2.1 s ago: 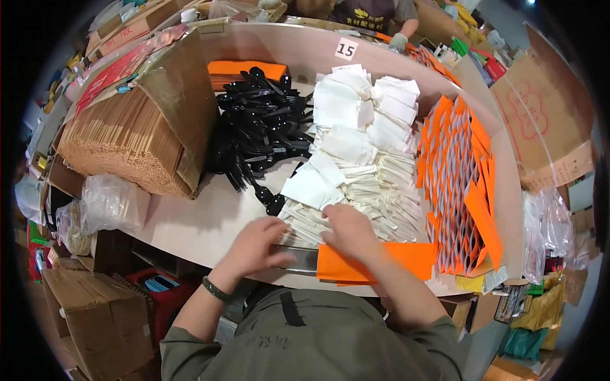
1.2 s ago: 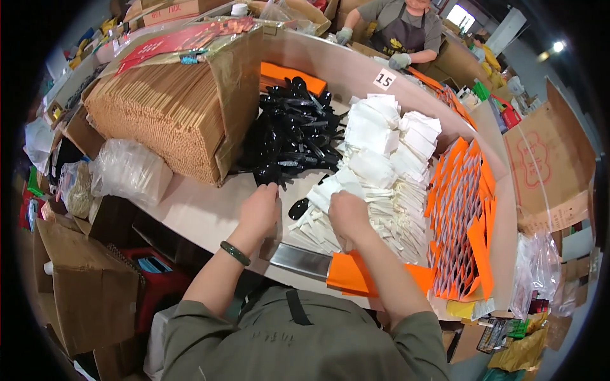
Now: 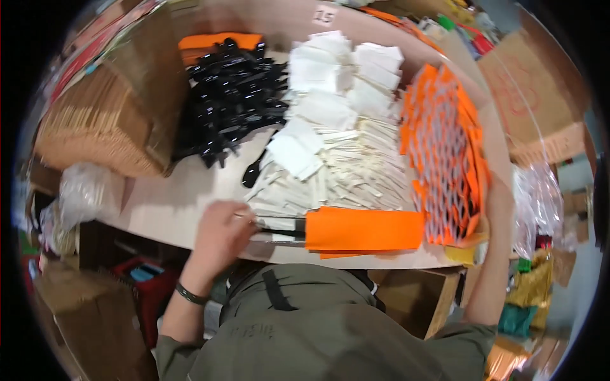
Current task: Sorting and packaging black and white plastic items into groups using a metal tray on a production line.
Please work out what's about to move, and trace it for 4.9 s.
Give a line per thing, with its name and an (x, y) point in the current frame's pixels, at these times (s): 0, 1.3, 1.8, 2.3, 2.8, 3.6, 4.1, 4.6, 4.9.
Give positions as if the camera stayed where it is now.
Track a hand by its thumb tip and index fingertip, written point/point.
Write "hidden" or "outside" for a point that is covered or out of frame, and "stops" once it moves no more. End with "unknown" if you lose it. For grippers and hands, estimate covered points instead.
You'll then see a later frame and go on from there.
metal tray: (278, 229) (278, 229) (247, 217) (269, 209) (277, 209) (293, 222) (298, 185) (274, 239) (276, 235)
orange paper sleeve: (364, 230) (365, 229) (360, 231) (437, 203) hidden hidden hidden hidden hidden
left hand: (241, 226)/(244, 217) (210, 230)/(213, 227) (285, 229)/(277, 214) (237, 213)/(235, 203) (265, 248)/(247, 239) (287, 266)/(281, 243) (282, 225)/(270, 213) (263, 256)/(268, 219) (256, 223)/(251, 199)
right hand: (489, 185)/(490, 175) (307, 249)/(295, 236) (299, 250)/(301, 235) (318, 206)/(323, 202) (484, 124)/(475, 122) (439, 152)/(443, 146) (312, 237)/(331, 235) (298, 232)/(304, 231) (341, 157)/(342, 152)

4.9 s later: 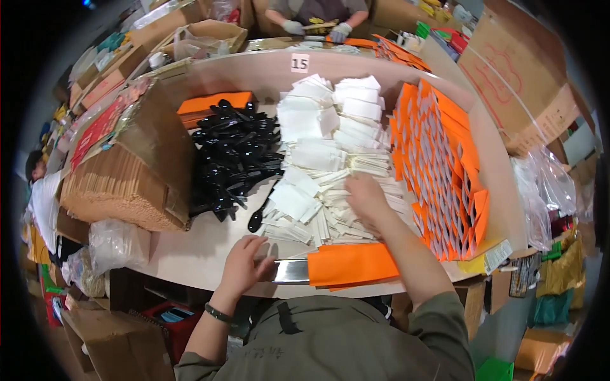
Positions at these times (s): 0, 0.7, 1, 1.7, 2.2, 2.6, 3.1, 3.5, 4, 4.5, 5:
metal tray: (290, 271) (276, 268) (276, 268) (276, 268) (276, 268) (276, 268) (276, 268) (274, 256) (280, 238) (364, 278) (292, 280)
orange paper sleeve: (356, 264) (356, 264) (356, 264) (367, 257) (374, 264) (374, 256) (368, 262) (369, 261) (433, 208) hidden hidden
orange paper sleeve: hidden hidden hidden hidden hidden hidden hidden hidden (364, 272) (375, 254) (377, 258)
black plastic spoon: (260, 211) (258, 205) (236, 232) (278, 263) (278, 263) (278, 263) (291, 274) hidden hidden hidden hidden
pair of wooden chopsticks: hidden hidden hidden hidden hidden (258, 257) (284, 261) hidden hidden hidden hidden
white folded napkin: (294, 201) (298, 192) (282, 269) (287, 264) (287, 264) (287, 264) hidden hidden hidden hidden hidden
white wrapped toothpick: (349, 181) (304, 242) (283, 269) hidden hidden hidden hidden hidden hidden hidden hidden
left hand: (272, 262)/(265, 242) (250, 215)/(248, 210) (230, 245)/(227, 240) (224, 232)/(218, 223) (128, 173)/(124, 172) (218, 266)/(222, 266) (259, 264)/(254, 258) (307, 269)/(303, 253) (265, 252)/(260, 236) (322, 302)/(327, 283) (268, 297)/(266, 268)
right hand: (343, 194)/(343, 189) (305, 208)/(310, 208) (297, 270)/(300, 267) (304, 279)/(293, 269) (309, 289)/(298, 275) (315, 287)/(300, 274) (312, 287)/(304, 270) (317, 283)/(315, 264) (326, 236)/(331, 232) (330, 280)/(331, 258) (320, 266)/(328, 267)

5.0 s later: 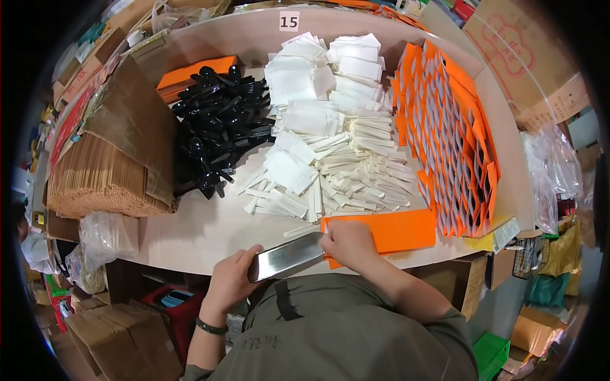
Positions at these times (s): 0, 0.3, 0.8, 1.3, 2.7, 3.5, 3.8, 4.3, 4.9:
metal tray: (289, 257) (285, 253) (272, 251) (272, 251) (272, 251) (272, 251) (272, 251) (279, 241) (257, 195)
orange paper sleeve: (381, 231) (368, 232) (368, 232) (368, 232) (378, 226) (377, 226) (372, 230) (368, 232) (425, 151)
black plastic spoon: hidden hidden (207, 178) (206, 208) (272, 247) (272, 247) (272, 247) (286, 242) hidden
pair of wooden chopsticks: hidden hidden hidden hidden hidden (173, 206) (259, 248) (280, 230) hidden
white folded napkin: hidden hidden (291, 172) (294, 164) (284, 241) (284, 241) (284, 241) hidden hidden
left hand: (264, 276)/(260, 245) (275, 255)/(268, 228) (207, 186)/(208, 179) (207, 204)/(183, 190) (216, 222)/(202, 215) (162, 247)/(168, 250) (221, 254)/(220, 251) (276, 236)/(263, 222) (233, 206)/(225, 182)
right hand: (319, 240)/(328, 241) (303, 210)/(316, 210) (331, 183)/(342, 183) (304, 172)/(311, 173) (302, 258)/(290, 247) (307, 265)/(294, 249) (313, 263)/(298, 249) (311, 255)/(309, 237) (302, 181)/(313, 174)

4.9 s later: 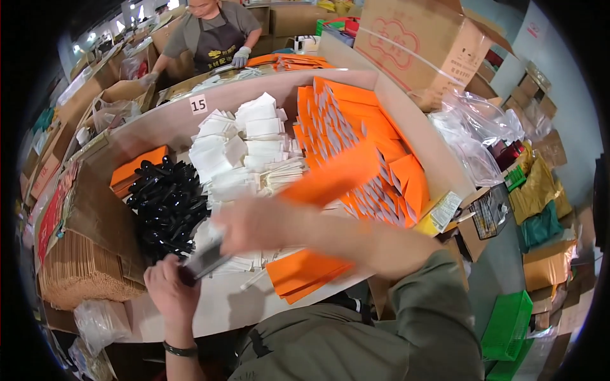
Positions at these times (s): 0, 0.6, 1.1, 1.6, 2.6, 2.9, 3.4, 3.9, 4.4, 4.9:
metal tray: (204, 262) (297, 277) (241, 308) (237, 303) (238, 310) (241, 302) stops
orange paper sleeve: (307, 269) (318, 257) (307, 256) (307, 265) stops
black plastic spoon: hidden hidden hidden hidden hidden hidden hidden (159, 253) (164, 255) (210, 305)
white folded napkin: hidden hidden hidden hidden hidden hidden (232, 234) (219, 233) (226, 292) (226, 292)
white wrapped toothpick: hidden hidden hidden hidden hidden hidden (284, 207) (264, 250) (245, 293) hidden
bunch of filled orange sleeves: hidden hidden hidden (354, 107) (379, 86) (351, 97) hidden hidden hidden hidden
left hand: (192, 277)/(179, 258) (271, 323)/(271, 302) (236, 329)/(222, 306) (222, 315)/(203, 301) (226, 324)/(208, 311) (228, 316)/(210, 301) (203, 315)/(193, 301) (167, 257)/(170, 249) (177, 243)/(174, 238) (248, 303)/(244, 299)
right hand: (231, 241)/(238, 233) (286, 298)/(283, 280) (261, 296)/(265, 291) (389, 131)/(389, 127) (404, 123)/(407, 124) (370, 118)/(377, 113) (283, 212)/(289, 210) (239, 245)/(241, 242) (248, 267)/(251, 264) (267, 271)/(257, 256)

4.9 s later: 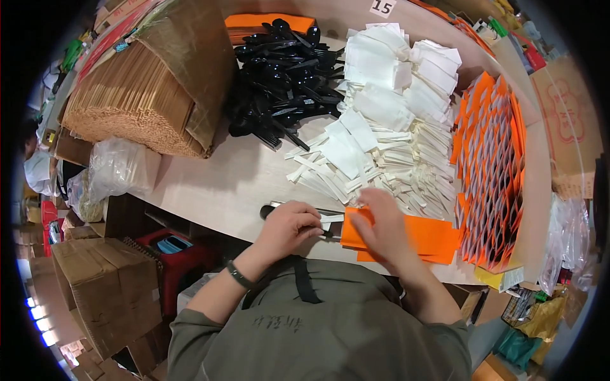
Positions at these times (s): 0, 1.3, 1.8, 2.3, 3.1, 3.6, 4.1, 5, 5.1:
metal tray: (324, 223) (324, 223) (324, 223) (345, 221) (411, 262) (322, 225) (304, 224) stops
orange paper sleeve: hidden hidden hidden hidden (419, 234) (415, 235) (406, 232) stops
black plastic spoon: (286, 215) (304, 219) (304, 219) hidden hidden hidden hidden hidden hidden
black plastic spoon: hidden hidden hidden hidden hidden hidden hidden (271, 173) (283, 193)
pair of wooden chopsticks: hidden (111, 86) (302, 210) hidden hidden hidden hidden hidden hidden
white folded napkin: hidden hidden hidden hidden hidden hidden (343, 150) (307, 225) (304, 225)
left hand: (316, 230)/(316, 223) (99, 125)/(102, 119) (268, 206)/(267, 199) (332, 237)/(330, 201) (351, 273)/(365, 249) (283, 249)/(288, 213) (274, 185)/(280, 166) (266, 184)/(267, 176) (276, 201)/(276, 198)
right hand: (359, 213)/(363, 192) (340, 237)/(335, 227) (340, 245)/(331, 229) (342, 242)/(342, 222) (364, 240)/(371, 222) (354, 220)/(360, 223) (363, 168)/(368, 149) (324, 235)/(328, 228) (320, 235)/(323, 226)

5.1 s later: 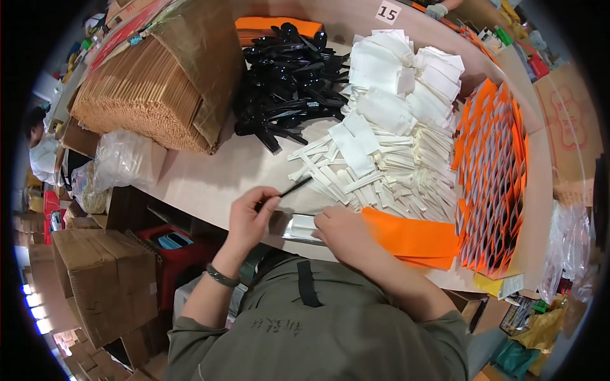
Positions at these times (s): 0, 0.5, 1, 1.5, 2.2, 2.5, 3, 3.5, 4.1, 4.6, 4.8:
metal tray: (297, 228) (297, 228) (297, 228) (297, 228) (301, 213) (294, 221) (405, 258) (318, 232) (299, 229) stops
orange paper sleeve: (405, 235) (407, 238) (403, 245) (402, 235) (407, 243) (419, 242) hidden hidden hidden hidden hidden
orange paper sleeve: hidden hidden hidden hidden hidden hidden (416, 238) (411, 241) (396, 241) stops
black plastic spoon: (283, 193) (301, 219) (301, 219) (301, 219) hidden hidden hidden hidden hidden hidden hidden
white folded napkin: (303, 227) (315, 217) (315, 217) (315, 217) hidden hidden hidden hidden hidden hidden hidden
white wrapped toothpick: hidden hidden hidden hidden hidden hidden hidden hidden (359, 194) (358, 189) (347, 200)
left hand: (276, 201)/(276, 198) (257, 168)/(258, 161) (158, 85)/(157, 75) (242, 206)/(245, 205) (334, 233)/(335, 208) (289, 213)/(287, 207) (346, 275)/(360, 252) (282, 250)/(288, 220) (252, 178)/(254, 162) (282, 133)/(279, 124) (280, 135)/(279, 127)
right hand: (319, 237)/(322, 228) (336, 245)/(329, 228) (330, 248)/(323, 232) (340, 244)/(329, 228) (337, 243)/(339, 228) (310, 227)/(311, 214) (372, 254)/(376, 230) (353, 227)/(359, 234) (369, 194)/(371, 189) (357, 196)/(359, 194) (363, 196)/(361, 190)

